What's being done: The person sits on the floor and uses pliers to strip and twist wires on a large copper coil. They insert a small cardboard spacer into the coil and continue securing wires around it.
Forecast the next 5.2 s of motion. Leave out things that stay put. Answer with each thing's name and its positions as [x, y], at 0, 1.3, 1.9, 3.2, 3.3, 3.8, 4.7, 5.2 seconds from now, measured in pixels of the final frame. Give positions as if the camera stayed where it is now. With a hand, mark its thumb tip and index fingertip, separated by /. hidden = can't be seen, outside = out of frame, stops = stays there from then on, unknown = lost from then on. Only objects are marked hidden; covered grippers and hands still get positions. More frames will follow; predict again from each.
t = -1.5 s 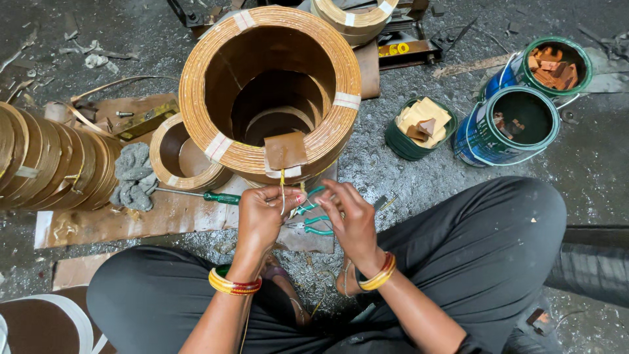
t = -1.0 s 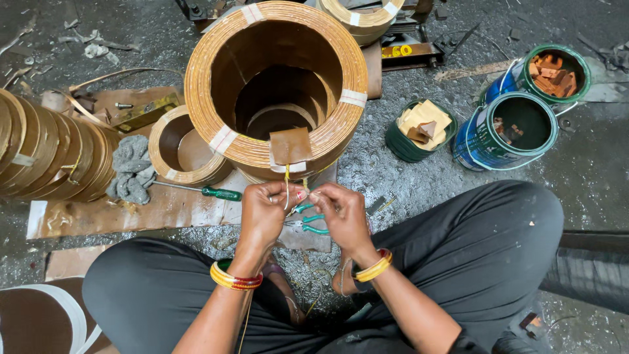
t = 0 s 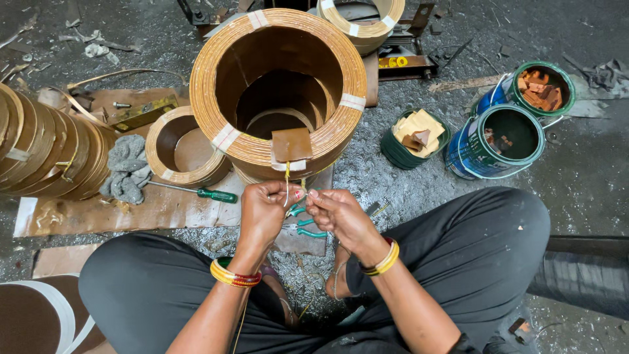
teal-handled long-nose pliers: [305, 228] [305, 228] hidden [333, 234] [333, 235] [332, 232] [334, 232] [336, 243]
right hand: [313, 192]/[309, 202] [306, 195]/[317, 198] [302, 248]/[307, 236] [347, 258]/[338, 250] [347, 258]/[340, 251] [343, 254]/[340, 250] [347, 233]/[348, 248] [348, 256]/[335, 252]

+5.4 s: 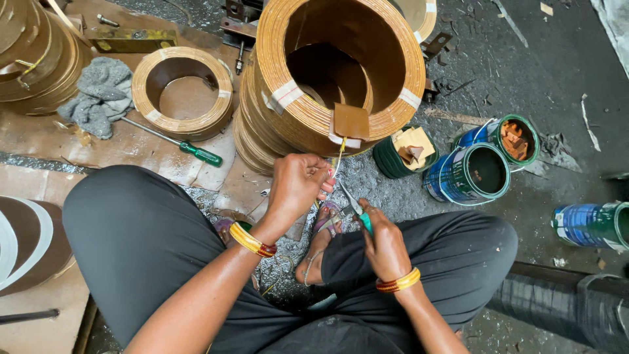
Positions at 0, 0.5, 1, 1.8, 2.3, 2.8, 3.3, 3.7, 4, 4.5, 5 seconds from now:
teal-handled long-nose pliers: [360, 213] [350, 214] [350, 214] [351, 214] [352, 212] [358, 208] [352, 204] [352, 206] [346, 209] [354, 208] [345, 206]
right hand: [366, 227]/[361, 203] [346, 225]/[344, 226] [348, 229]/[341, 232] [348, 226]/[344, 233] [356, 225]/[342, 236] [368, 228]/[363, 200] [362, 220]/[371, 188] [360, 219]/[370, 185] [345, 222]/[353, 194] [344, 221]/[339, 210] [337, 214]/[334, 207]

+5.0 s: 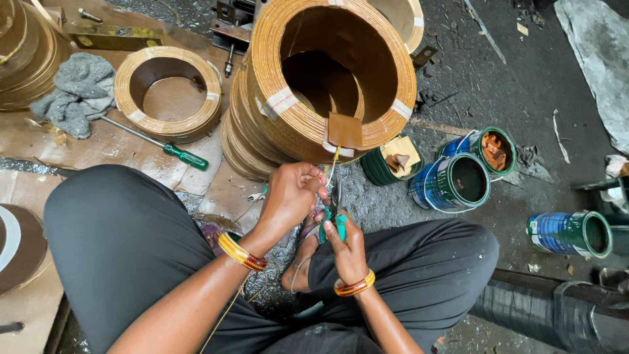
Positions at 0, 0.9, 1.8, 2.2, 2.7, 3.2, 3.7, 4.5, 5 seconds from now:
teal-handled long-nose pliers: [333, 214] [353, 192] [347, 186] [343, 188] [332, 204] [342, 210] [338, 201] [341, 206] [323, 188]
long thin paper-covered wire: [226, 307] [223, 300] [222, 307] [224, 307] [228, 302] [226, 302] [229, 306] [243, 308] [256, 314]
right hand: [325, 222]/[322, 215] [354, 202]/[361, 179] [342, 175]/[356, 170] [338, 177]/[350, 173] [320, 199]/[330, 191] [328, 213]/[331, 195] [330, 202]/[342, 181] [333, 216]/[327, 207] [314, 196]/[308, 195]

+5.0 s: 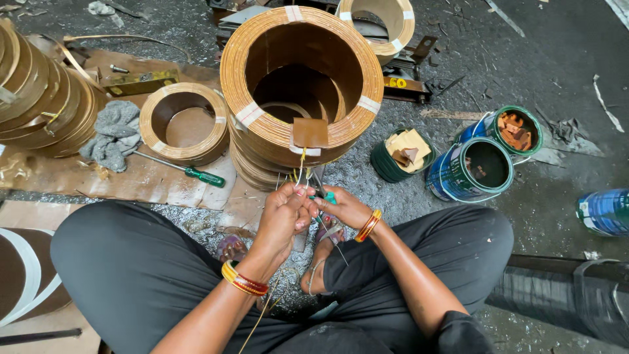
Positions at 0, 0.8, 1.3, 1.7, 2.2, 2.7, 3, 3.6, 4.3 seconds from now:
teal-handled long-nose pliers: [324, 194] [319, 279] [284, 336] [274, 345] [304, 343] [387, 181] [378, 167] [354, 191] [354, 191]
long thin paper-covered wire: [260, 317] [272, 301] [271, 336] [264, 342] outside [186, 314] [188, 341] [107, 293] hidden
left hand: [304, 191]/[312, 193] [267, 326]/[282, 322] outside outside [252, 331]/[253, 320] [284, 227]/[279, 225] [276, 239]/[263, 236] [231, 124]/[233, 99] [309, 105]/[295, 115]
right hand: [314, 203]/[311, 202] [319, 297]/[307, 290] outside/[255, 332] outside/[266, 347] outside/[289, 351] [369, 187]/[367, 189] [366, 164]/[364, 166] [370, 153]/[362, 145] [385, 70]/[358, 62]

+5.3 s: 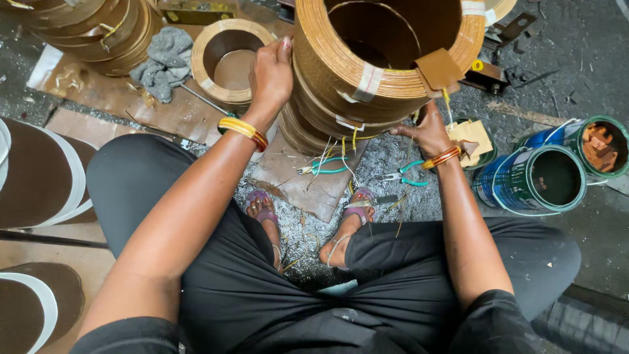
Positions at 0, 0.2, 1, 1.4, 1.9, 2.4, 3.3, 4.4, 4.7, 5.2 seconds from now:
paper-wrapped coil with white tape and cardboard tab: [388, 34] [394, 38] [386, 30] [384, 21] stops
long thin paper-covered wire: hidden hidden [409, 27] [409, 27] hidden hidden [156, 96] [375, 175] [373, 195] [340, 301]
left hand: [288, 37]/[291, 36] [290, 34]/[293, 31] outside/[284, 4] [285, 91]/[266, 96] [296, 131]/[289, 140] [304, 128]/[292, 146] [263, 72]/[263, 56] [385, 208]/[426, 184] [355, 228]/[374, 204] [281, 241]/[274, 232]
right hand: [389, 133]/[411, 87] [387, 130]/[409, 88] [351, 125]/[406, 98] [357, 145]/[363, 135] [335, 150]/[325, 140] [361, 148]/[348, 150] [386, 138]/[388, 135] [434, 186]/[438, 181] [418, 198]/[422, 196] [398, 232]/[401, 235]

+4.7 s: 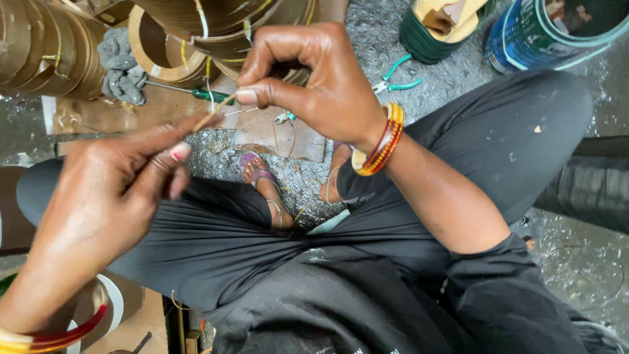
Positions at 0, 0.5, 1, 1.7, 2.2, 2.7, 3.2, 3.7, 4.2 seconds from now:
paper-wrapped coil with bundled lead wire: [167, 47] [167, 47] [155, 25] [92, 36] outside outside outside outside outside
long thin paper-covered wire: [216, 110] [251, 234] hidden hidden hidden hidden hidden hidden hidden
left hand: [186, 156]/[212, 121] [193, 190]/[191, 183] [204, 42]/[188, 33] outside/[47, 15] outside outside outside outside outside
right hand: [244, 94]/[258, 90] [262, 144]/[271, 147] outside outside outside outside outside outside outside

